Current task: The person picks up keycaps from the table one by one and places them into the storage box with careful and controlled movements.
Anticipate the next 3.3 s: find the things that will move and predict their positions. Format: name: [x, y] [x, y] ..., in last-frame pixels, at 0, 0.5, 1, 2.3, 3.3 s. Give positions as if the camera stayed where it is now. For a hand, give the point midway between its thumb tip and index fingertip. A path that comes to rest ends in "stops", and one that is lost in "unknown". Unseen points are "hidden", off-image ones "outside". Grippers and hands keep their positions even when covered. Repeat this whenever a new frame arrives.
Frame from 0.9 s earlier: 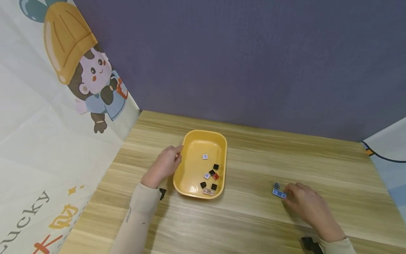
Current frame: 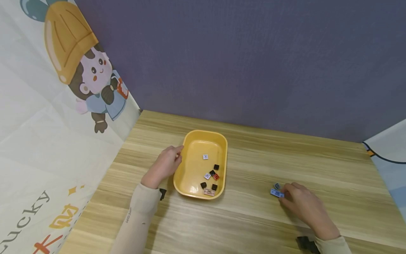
long light-blue keycap: [277, 193] [250, 183] [222, 173] [209, 180] [209, 180]
right hand: [283, 199] [256, 187] [228, 177] [277, 184] [279, 188]

